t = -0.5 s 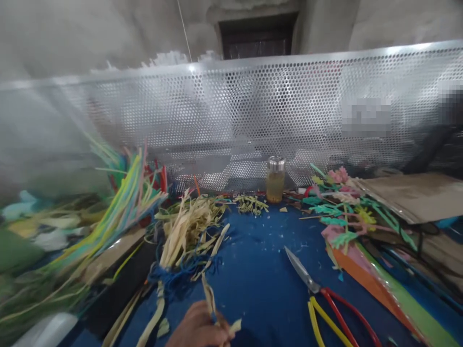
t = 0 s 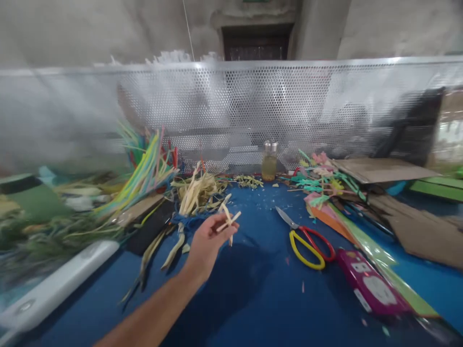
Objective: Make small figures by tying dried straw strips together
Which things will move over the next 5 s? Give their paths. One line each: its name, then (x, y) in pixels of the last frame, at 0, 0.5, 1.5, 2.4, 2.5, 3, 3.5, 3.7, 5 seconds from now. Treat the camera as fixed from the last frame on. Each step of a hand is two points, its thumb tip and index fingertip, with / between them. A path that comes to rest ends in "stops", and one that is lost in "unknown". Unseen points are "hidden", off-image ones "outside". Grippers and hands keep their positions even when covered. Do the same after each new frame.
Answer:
small tied straw figure: (229, 223) (232, 223) (232, 221) (235, 228) (236, 224) (238, 226) (238, 221) (237, 221) (234, 226)
left hand: (236, 228)/(231, 219) (238, 232)/(235, 218) (236, 228)/(235, 223) (238, 230)/(237, 230) (235, 231)/(238, 226) (240, 233)/(240, 223) (238, 226)/(240, 222) (240, 229)/(242, 222) (235, 230)/(237, 230)

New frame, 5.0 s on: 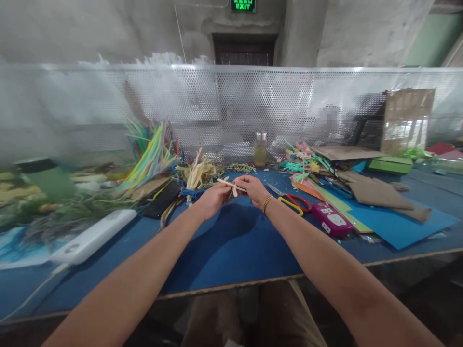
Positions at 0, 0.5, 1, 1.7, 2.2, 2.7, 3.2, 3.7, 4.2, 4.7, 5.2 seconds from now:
small tied straw figure: (234, 187) (234, 197) (230, 188) (232, 190) (237, 192) (239, 197) (239, 190) (230, 187) stops
left hand: (235, 188)/(236, 190) (240, 195)/(235, 198) (235, 184)/(232, 191) (237, 187)/(234, 191) (240, 188)/(239, 196) (242, 195)/(242, 201) (241, 188)/(241, 194) (229, 186)/(232, 186) (237, 192)/(236, 190) stops
right hand: (233, 181)/(235, 184) (245, 172)/(247, 177) (231, 184)/(232, 186) (232, 183)/(236, 186) (236, 176)/(234, 187) (229, 186)/(233, 190) (234, 176)/(234, 181) (232, 190)/(228, 186) (233, 187)/(230, 186) (232, 188)/(237, 183) (232, 187)/(236, 185)

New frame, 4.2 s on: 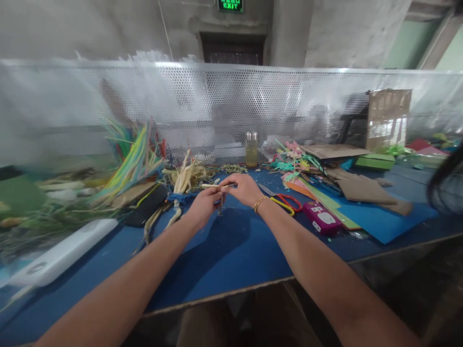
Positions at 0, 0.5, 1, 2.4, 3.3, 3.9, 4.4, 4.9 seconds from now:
left hand: (226, 195)/(225, 193) (227, 195)/(227, 196) (226, 195)/(228, 194) (226, 187)/(226, 195) (221, 187)/(217, 193) (227, 187)/(229, 196) (222, 182)/(230, 193) unknown
right hand: (222, 189)/(220, 188) (221, 190)/(226, 186) (221, 190)/(225, 188) (219, 182)/(225, 188) (219, 195)/(224, 195) (222, 183)/(227, 186) (223, 178)/(228, 184) (227, 178)/(232, 186)

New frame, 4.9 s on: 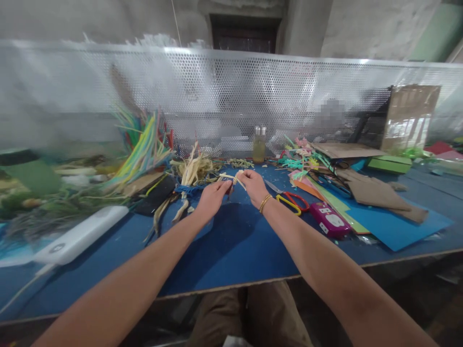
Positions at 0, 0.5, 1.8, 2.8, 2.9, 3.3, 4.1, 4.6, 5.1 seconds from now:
small tied straw figure: (234, 179) (232, 183) (228, 182) (229, 183) (229, 183) (222, 181) (223, 181) (230, 188) (226, 187)
right hand: (236, 174)/(240, 182) (231, 179)/(237, 185) (230, 179)/(230, 178) (233, 178)/(235, 179) (232, 177)/(234, 179) (225, 182)/(227, 182) (228, 183)/(230, 183) (233, 187)/(234, 188) (226, 189)/(229, 190)

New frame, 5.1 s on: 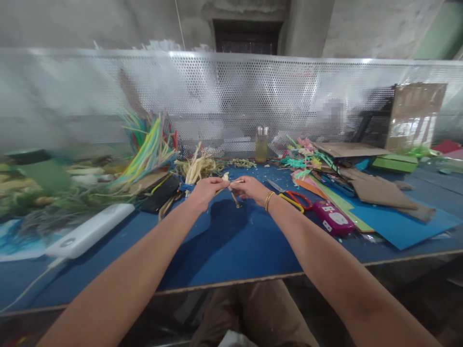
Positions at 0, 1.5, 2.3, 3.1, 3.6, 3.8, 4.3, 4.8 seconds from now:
small tied straw figure: (229, 185) (229, 182) (231, 187) (231, 187) (231, 189) (232, 190) (237, 179) (234, 184)
left hand: (233, 185)/(227, 185) (231, 176)/(225, 180) (234, 187)/(229, 192) (231, 188)/(225, 189) (234, 187)/(225, 189) (236, 190)/(225, 190) (225, 179)/(232, 179) (238, 186)/(235, 184)
right hand: (229, 187)/(231, 188) (226, 186)/(229, 186) (233, 187)/(235, 186) (232, 186)/(236, 187) (233, 189)/(237, 190) (232, 190)/(237, 189) (239, 178)/(244, 180) (236, 183)/(242, 185)

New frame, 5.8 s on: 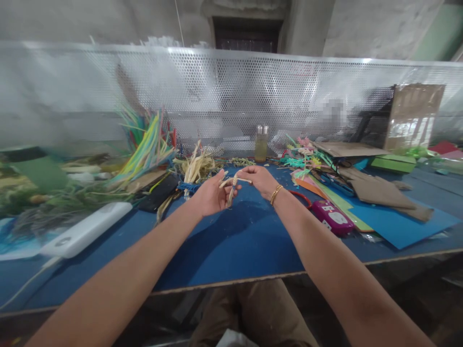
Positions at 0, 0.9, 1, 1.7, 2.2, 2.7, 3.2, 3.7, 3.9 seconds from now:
small tied straw figure: (234, 181) (236, 183) (236, 183) (232, 183) (233, 183) (233, 184) (222, 175) stops
left hand: (228, 170)/(236, 183) (241, 186)/(240, 191) (241, 184)/(241, 190) (236, 183)/(237, 188) (236, 183)/(237, 189) (239, 184)/(235, 187) (223, 173)/(220, 179) stops
right hand: (236, 173)/(239, 176) (237, 177)/(240, 180) (237, 177)/(239, 181) (234, 172)/(237, 182) (233, 178)/(237, 183) (232, 177)/(237, 181) (233, 184)/(229, 188) (223, 216)/(227, 217) (221, 224)/(225, 224)

